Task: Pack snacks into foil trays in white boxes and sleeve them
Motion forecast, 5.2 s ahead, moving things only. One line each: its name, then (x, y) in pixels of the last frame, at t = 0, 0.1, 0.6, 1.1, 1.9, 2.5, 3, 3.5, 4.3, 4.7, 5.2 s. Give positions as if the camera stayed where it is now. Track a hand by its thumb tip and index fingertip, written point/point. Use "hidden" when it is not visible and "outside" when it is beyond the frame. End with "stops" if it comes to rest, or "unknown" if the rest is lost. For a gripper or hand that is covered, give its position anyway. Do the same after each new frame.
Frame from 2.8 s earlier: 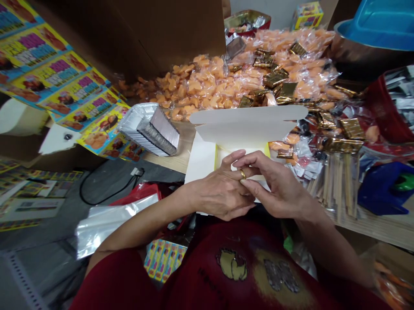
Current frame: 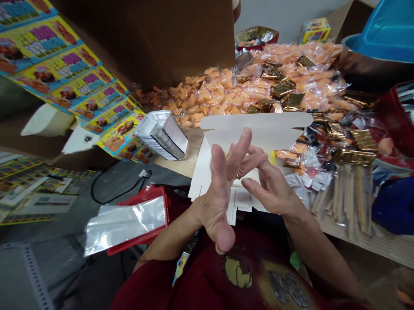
right hand: (240, 182)/(235, 168) (239, 181)/(234, 173) (238, 178)/(229, 160) (238, 178)/(235, 152) (237, 177)/(237, 174) (237, 173)/(233, 162) (239, 175)/(235, 160) (239, 177)/(237, 166) (242, 181)/(237, 178) (244, 181)/(239, 173) (240, 182)/(238, 179)

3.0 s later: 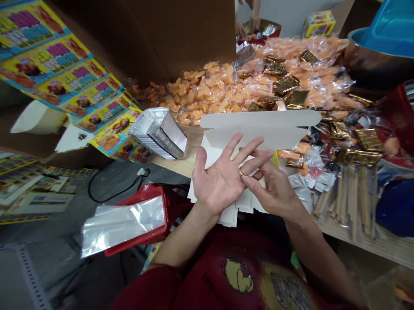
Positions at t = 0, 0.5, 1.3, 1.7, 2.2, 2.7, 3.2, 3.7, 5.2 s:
left hand: (202, 143)/(237, 131) (204, 143)/(241, 132) (221, 149)/(237, 129) (242, 175)/(234, 131) (242, 184)/(244, 153) (240, 186)/(244, 163) (240, 187)/(245, 164) (238, 188)/(242, 161) (208, 203)/(224, 143)
right hand: (242, 178)/(238, 162) (242, 180)/(240, 168) (245, 184)/(241, 182) (248, 184)/(243, 177) (243, 184)/(240, 181) (240, 189)/(237, 186) (240, 190)/(235, 189) (241, 188)/(234, 188) (242, 174)/(231, 176)

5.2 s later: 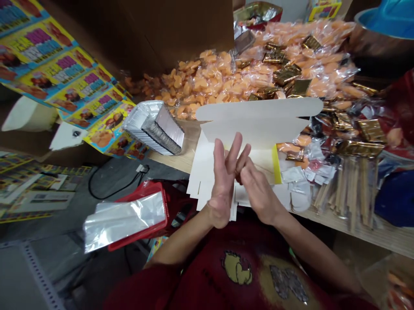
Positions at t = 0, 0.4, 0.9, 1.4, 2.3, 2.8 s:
left hand: (205, 200)/(221, 136) (179, 171)/(212, 128) (176, 160)/(216, 130) (182, 158)/(224, 134) (171, 164)/(213, 124) (149, 179)/(199, 133)
right hand: (241, 168)/(229, 171) (233, 171)/(227, 169) (237, 176)/(234, 182) (236, 178)/(228, 180) (229, 169)/(224, 168) (220, 176)/(204, 167)

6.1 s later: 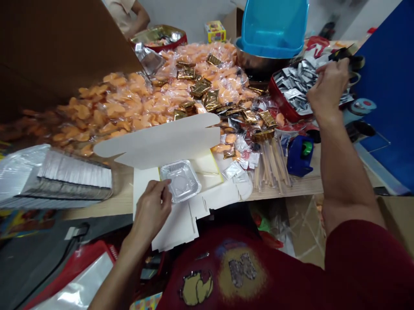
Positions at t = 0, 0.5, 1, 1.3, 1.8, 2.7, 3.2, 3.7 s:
small foil tray: (180, 181) (179, 177) (191, 173) (187, 175) (187, 174) (179, 174) stops
small dark round candy: hidden hidden (256, 147) (260, 149) (270, 139) (173, 181) (181, 172) (181, 172)
left hand: (166, 189)/(170, 181) (184, 185)/(173, 177) (195, 191)/(202, 185) (195, 194)/(200, 184) (187, 196)/(197, 190) (179, 197)/(187, 191) (187, 195)/(187, 183) (186, 190)/(191, 184)
right hand: (319, 81)/(317, 74) (250, 159)/(244, 155) (264, 152)/(252, 142) (262, 151)/(258, 143) (267, 145)/(267, 141) (192, 184)/(182, 187) (230, 143)/(226, 136) (259, 123)/(257, 117)

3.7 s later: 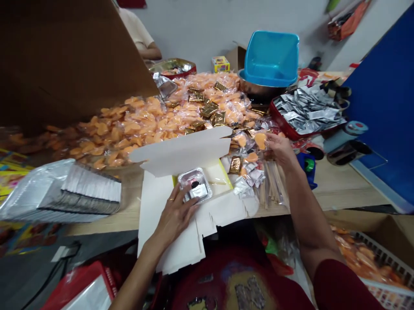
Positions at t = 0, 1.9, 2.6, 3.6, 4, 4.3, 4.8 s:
small foil tray: (195, 186) (195, 186) (195, 186) (200, 183) (203, 183) (201, 183) (196, 185)
clear packet with one orange snack: (260, 140) (220, 178) (219, 177) (221, 177) (221, 177) (222, 177) hidden
gold foil snack packet: (235, 164) (235, 164) (235, 164) (235, 164) (235, 164) (232, 162) (216, 185)
right hand: (264, 141)/(261, 135) (229, 181)/(222, 179) (229, 186)/(221, 183) (215, 182)/(208, 173) (229, 182)/(216, 172) (242, 166)/(234, 161) (226, 193)/(218, 185)

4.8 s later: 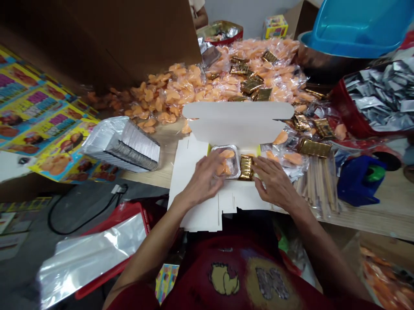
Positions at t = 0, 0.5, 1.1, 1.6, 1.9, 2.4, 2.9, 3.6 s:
white folding box with colorful printed outside: (235, 145) (235, 148) (232, 168) (232, 156) (232, 156) (231, 157) (232, 156) (234, 158)
left hand: (223, 175)/(226, 158) (208, 132)/(207, 137) (212, 186)/(218, 160) (212, 164)/(208, 150) (214, 159)/(209, 146) (198, 147)/(195, 140) (202, 151)/(205, 142) (206, 156)/(216, 149)
right hand: (256, 177)/(247, 167) (275, 131)/(272, 124) (258, 185)/(256, 160) (273, 148)/(269, 134) (272, 134)/(272, 142) (267, 161)/(261, 153) (265, 160)/(259, 152) (260, 165)/(249, 144)

